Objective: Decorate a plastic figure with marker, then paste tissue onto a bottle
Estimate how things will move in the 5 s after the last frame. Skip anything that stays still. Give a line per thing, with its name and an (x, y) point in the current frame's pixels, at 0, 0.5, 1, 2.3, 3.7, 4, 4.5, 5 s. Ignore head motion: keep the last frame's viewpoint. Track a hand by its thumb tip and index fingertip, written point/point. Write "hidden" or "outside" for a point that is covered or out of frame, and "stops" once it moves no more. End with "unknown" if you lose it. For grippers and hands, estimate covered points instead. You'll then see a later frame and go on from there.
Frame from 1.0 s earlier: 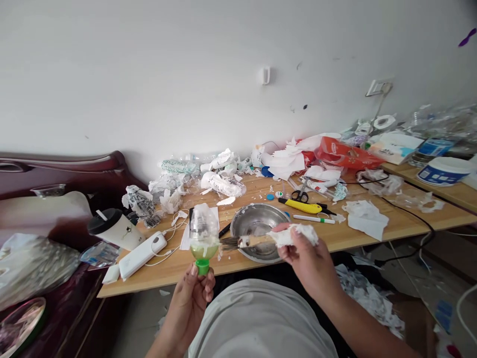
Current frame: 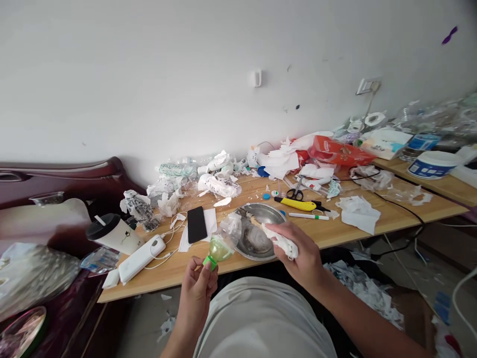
clear plastic bottle with green cap: (224, 240) (226, 241) (226, 243) (202, 233) (207, 242) (225, 242) (222, 251) (227, 251)
wooden brush with tissue-wrapped handle: (271, 235) (254, 261) (264, 250) (277, 269) (279, 222) (280, 237) (266, 256) (254, 245)
left hand: (211, 260)/(203, 267) (216, 261)/(209, 271) (218, 268)/(208, 277) (196, 265)/(182, 270) (197, 264)/(196, 276) (216, 276)/(205, 271) (212, 284)/(211, 276) (213, 274)/(203, 272)
right hand: (272, 253)/(265, 235) (268, 279)/(252, 255) (274, 269)/(262, 247) (289, 259)/(277, 252) (283, 219)/(279, 221) (286, 249)/(275, 235) (270, 271)/(259, 256) (257, 248)/(246, 237)

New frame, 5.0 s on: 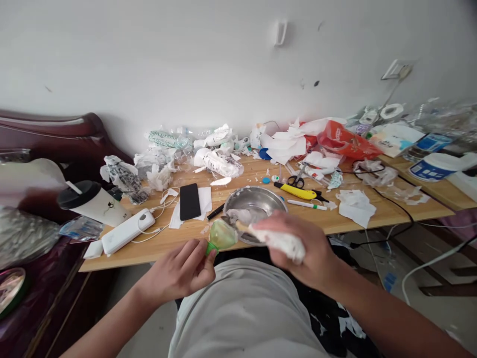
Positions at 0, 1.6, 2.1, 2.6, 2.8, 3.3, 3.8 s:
clear plastic bottle with green cap: (223, 234) (205, 191) (194, 181) (197, 179) (196, 188) (203, 183) (206, 184)
wooden brush with tissue-wrapped handle: (262, 235) (244, 149) (221, 157) (190, 168) (216, 156) (237, 166) (219, 161)
left hand: (207, 257)/(196, 255) (182, 192)/(183, 212) (171, 186)/(174, 202) (168, 183)/(166, 197) (169, 191)/(167, 206) (180, 191)/(176, 208) (182, 189)/(177, 207)
right hand: (266, 238)/(254, 225) (257, 165)/(243, 153) unknown

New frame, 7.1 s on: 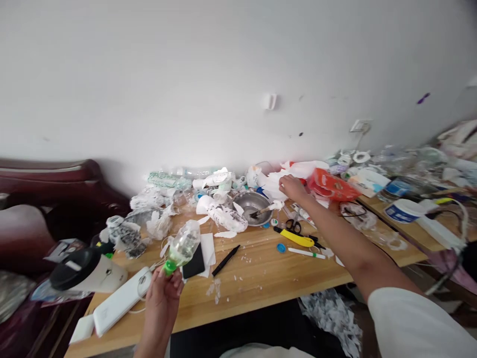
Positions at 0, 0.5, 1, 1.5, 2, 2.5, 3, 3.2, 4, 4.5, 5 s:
clear plastic bottle with green cap: (183, 246) (186, 250) (195, 251) (241, 286) (241, 300) (238, 301) (236, 304) (235, 303) (237, 309) (237, 295) (236, 301)
white tissue sheet: (274, 185) (281, 171) (268, 265) (239, 285) (233, 278) (238, 286) (240, 288) (230, 290) (229, 297) (233, 290) (237, 299)
left hand: (168, 265)/(168, 271) (169, 273)/(169, 275) (176, 275)/(172, 274) (228, 301)/(224, 295) (229, 306)/(227, 300) (228, 305)/(225, 305) (227, 302)/(222, 309) (229, 310)/(223, 311) (228, 325)/(218, 318) (223, 299)/(218, 298) (213, 280)/(228, 274)
right hand: (277, 189)/(279, 183) (299, 164)/(300, 162) (298, 270)/(293, 262) (256, 281)/(253, 278) (248, 277)/(241, 260) (230, 327)/(229, 281) (230, 337)/(227, 292) (229, 337)/(227, 284) (234, 324)/(229, 297) (239, 301)/(230, 279) (237, 284)/(226, 284)

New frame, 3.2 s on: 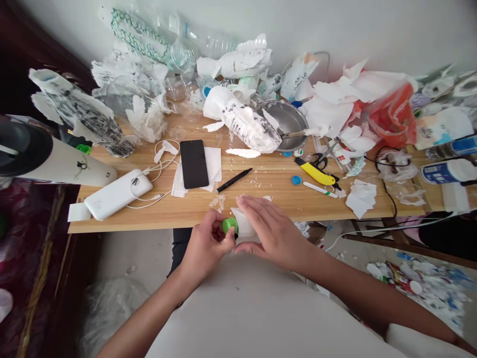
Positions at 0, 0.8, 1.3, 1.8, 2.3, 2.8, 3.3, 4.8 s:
clear plastic bottle with green cap: (243, 225) (247, 232) (248, 219) (245, 224) (233, 222) (231, 227) (234, 221) (217, 218)
white tissue sheet: (250, 220) (255, 228) (252, 219) (256, 229) (245, 226) (242, 230) (247, 223) (235, 220)
left hand: (234, 229)/(227, 228) (236, 244)/(224, 237) (232, 221)/(225, 218) (219, 200)/(236, 196) (215, 200)/(235, 199) (211, 201)/(238, 199) (215, 194)/(243, 196) (200, 202)/(222, 199)
right hand: (234, 251)/(236, 206) (239, 240)/(242, 223) (246, 222)/(242, 203) (255, 211)/(233, 205) (247, 203)/(231, 198) (260, 235)/(245, 184) unknown

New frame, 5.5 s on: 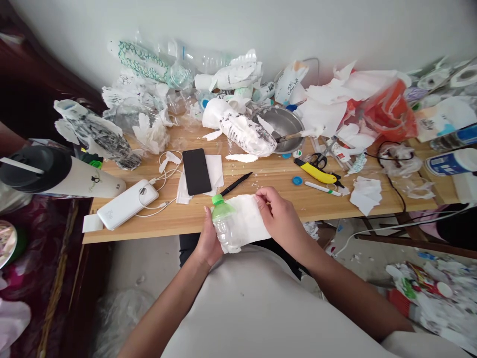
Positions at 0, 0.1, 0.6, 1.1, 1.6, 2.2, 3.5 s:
clear plastic bottle with green cap: (226, 225) (225, 224) (229, 228) (233, 230) (234, 228) (230, 220) (241, 228)
white tissue sheet: (247, 220) (247, 219) (249, 226) (253, 228) (248, 235) (239, 215) (250, 226)
left hand: (207, 205)/(235, 205) (203, 205)/(234, 204) (210, 208)/(231, 210) (227, 225)/(233, 212) (235, 221)/(236, 212) (239, 223)/(231, 209) (243, 224)/(240, 209)
right hand: (257, 199)/(257, 201) (257, 199)/(257, 202) (247, 205)/(249, 213) (247, 203)/(249, 213) (238, 213)/(240, 222) (245, 220)/(246, 204) (260, 203)/(245, 194)

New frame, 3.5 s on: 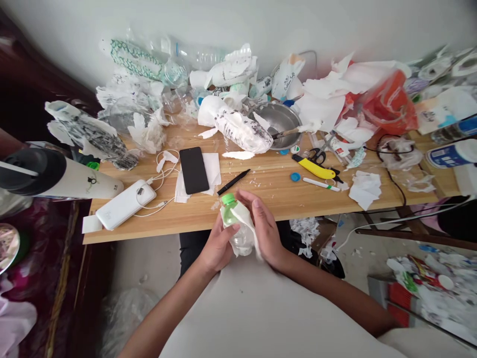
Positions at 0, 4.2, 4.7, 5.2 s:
white tissue sheet: (319, 108) (241, 235) (238, 221) (237, 228)
left hand: (239, 221)/(237, 206) (232, 214)/(233, 200) unknown
right hand: (257, 200)/(241, 191) (249, 194)/(254, 201) (243, 192)/(243, 189) (231, 211)/(231, 192)

